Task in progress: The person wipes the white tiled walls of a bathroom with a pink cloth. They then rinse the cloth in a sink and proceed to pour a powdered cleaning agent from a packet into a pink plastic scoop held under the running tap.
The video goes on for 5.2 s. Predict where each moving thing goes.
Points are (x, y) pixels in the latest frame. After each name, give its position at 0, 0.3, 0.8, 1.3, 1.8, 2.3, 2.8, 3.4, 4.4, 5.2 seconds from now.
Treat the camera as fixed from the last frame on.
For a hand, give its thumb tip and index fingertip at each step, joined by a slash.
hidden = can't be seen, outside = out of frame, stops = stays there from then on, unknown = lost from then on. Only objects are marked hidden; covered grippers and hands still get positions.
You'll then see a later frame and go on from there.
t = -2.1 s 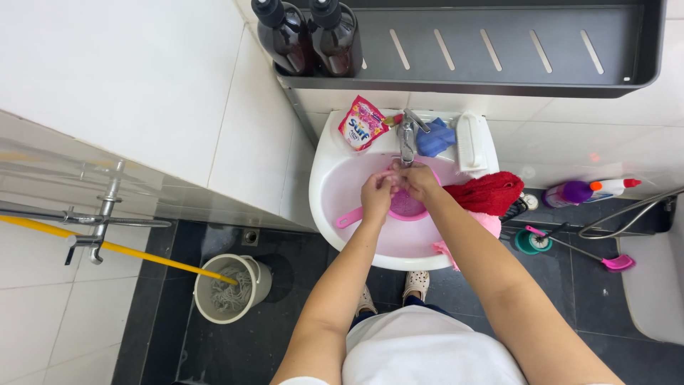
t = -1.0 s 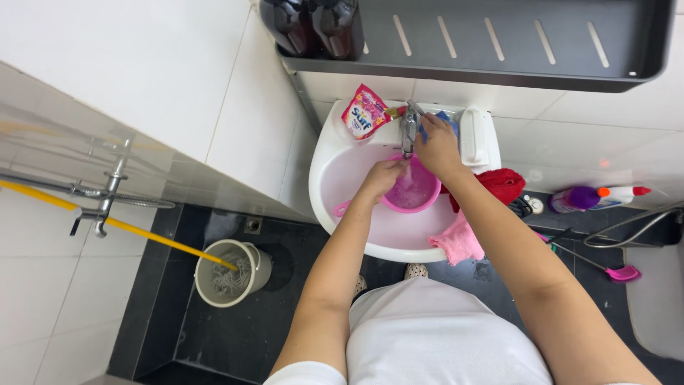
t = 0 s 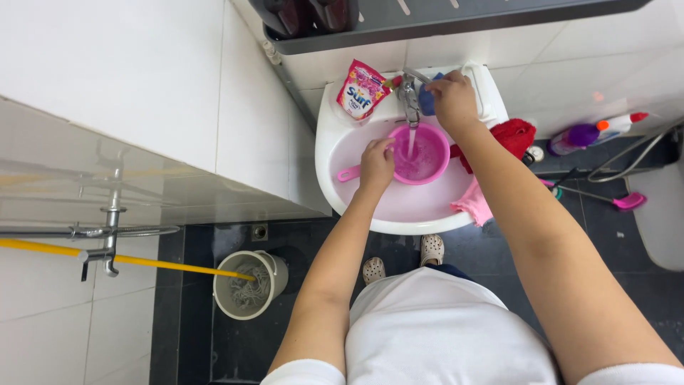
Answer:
left hand: (390, 151)/(393, 137) (407, 143)/(409, 139) (410, 134)/(412, 132) (419, 137)/(424, 135) (412, 140)/(417, 138) (401, 150)/(402, 139) (384, 158)/(389, 148) (381, 159)/(387, 150) (372, 149)/(377, 144) (380, 136)/(387, 133)
right hand: (434, 93)/(427, 91) (419, 137)/(417, 136) (411, 139)/(407, 137) (429, 127)/(428, 134) (442, 105)/(441, 87) (433, 113)/(436, 93) (412, 170)/(411, 170) (401, 175)/(404, 176) (405, 170)/(403, 168) (398, 165)/(398, 138)

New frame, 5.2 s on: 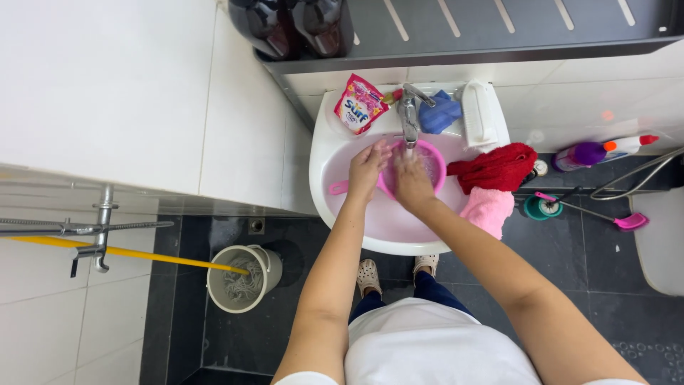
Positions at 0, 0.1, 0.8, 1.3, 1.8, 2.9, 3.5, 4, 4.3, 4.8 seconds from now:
chrome faucet lever: (420, 95) (420, 95) (420, 95) (420, 95) (420, 95) (420, 95) (420, 95) (420, 95) (416, 99) (408, 84)
left hand: (381, 148)/(388, 143) (377, 148)/(383, 143) (386, 161)/(391, 154) (382, 161)/(388, 155) (384, 159)/(390, 153) (394, 147)/(400, 144) (405, 139)/(407, 131) (399, 154)/(398, 145) (407, 148)/(407, 141) (399, 162)/(401, 157)
right hand: (399, 177)/(400, 149) (387, 176)/(388, 153) (398, 172)/(396, 163) (412, 181)/(413, 182) (400, 152)/(398, 149) (420, 130)/(411, 141) (416, 136)/(407, 133) (412, 142)/(413, 144) (437, 113)/(431, 93) (419, 134)/(407, 117)

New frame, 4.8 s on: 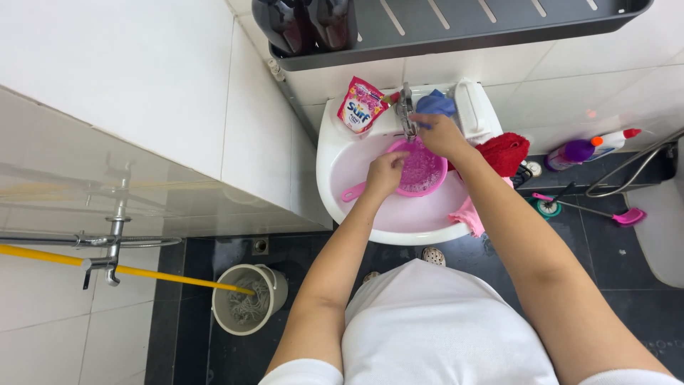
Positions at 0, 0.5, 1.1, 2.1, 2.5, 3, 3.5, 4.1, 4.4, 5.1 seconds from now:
pink Surf detergent packet: (361, 106) (361, 106) (361, 106) (361, 106) (361, 106) (357, 103) (396, 144) (338, 108) (384, 122) (396, 150)
left hand: (405, 159)/(406, 154) (405, 184)/(410, 176) (440, 203)/(444, 194) (430, 190)/(427, 180) (382, 156)/(381, 146) (359, 134)/(352, 121) (387, 129)/(380, 115) (320, 114)/(324, 108) (368, 115)/(371, 112) (390, 134)/(392, 136)
right hand: (422, 131)/(411, 116) (455, 180)/(452, 171) (477, 205)/(499, 178) (449, 154)/(446, 147) (403, 126)/(401, 121) (369, 98)/(374, 92) (405, 126)/(409, 121) (386, 92)/(387, 68) (399, 121)/(400, 113) (410, 156)/(408, 148)

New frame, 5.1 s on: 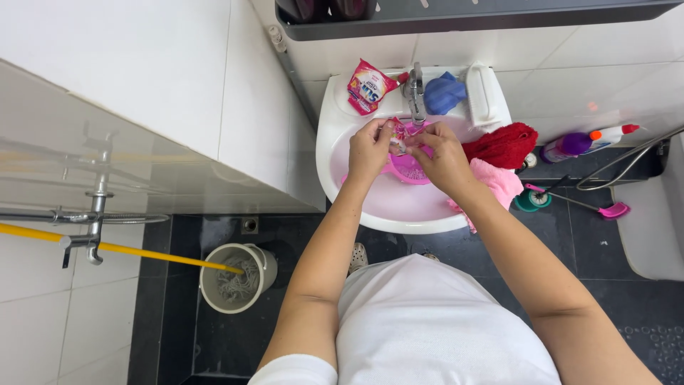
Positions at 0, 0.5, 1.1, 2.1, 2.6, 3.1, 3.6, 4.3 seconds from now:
pink Surf detergent packet: (398, 139) (405, 150) (412, 146) (415, 124) (419, 130) (398, 123) (366, 72) (363, 88)
left hand: (392, 122)/(394, 125) (408, 126)/(406, 131) (416, 122)/(416, 120) (404, 121)/(400, 128) (399, 116)/(396, 130) (381, 111)/(381, 119) (354, 91)/(343, 83) (419, 139)/(420, 137)
right hand: (413, 147)/(411, 139) (413, 146)/(414, 140) (417, 148)/(417, 143) (416, 144)/(416, 144) (419, 153)/(428, 156) (426, 153)/(435, 155) (420, 155)/(421, 152) (425, 149)/(423, 146)

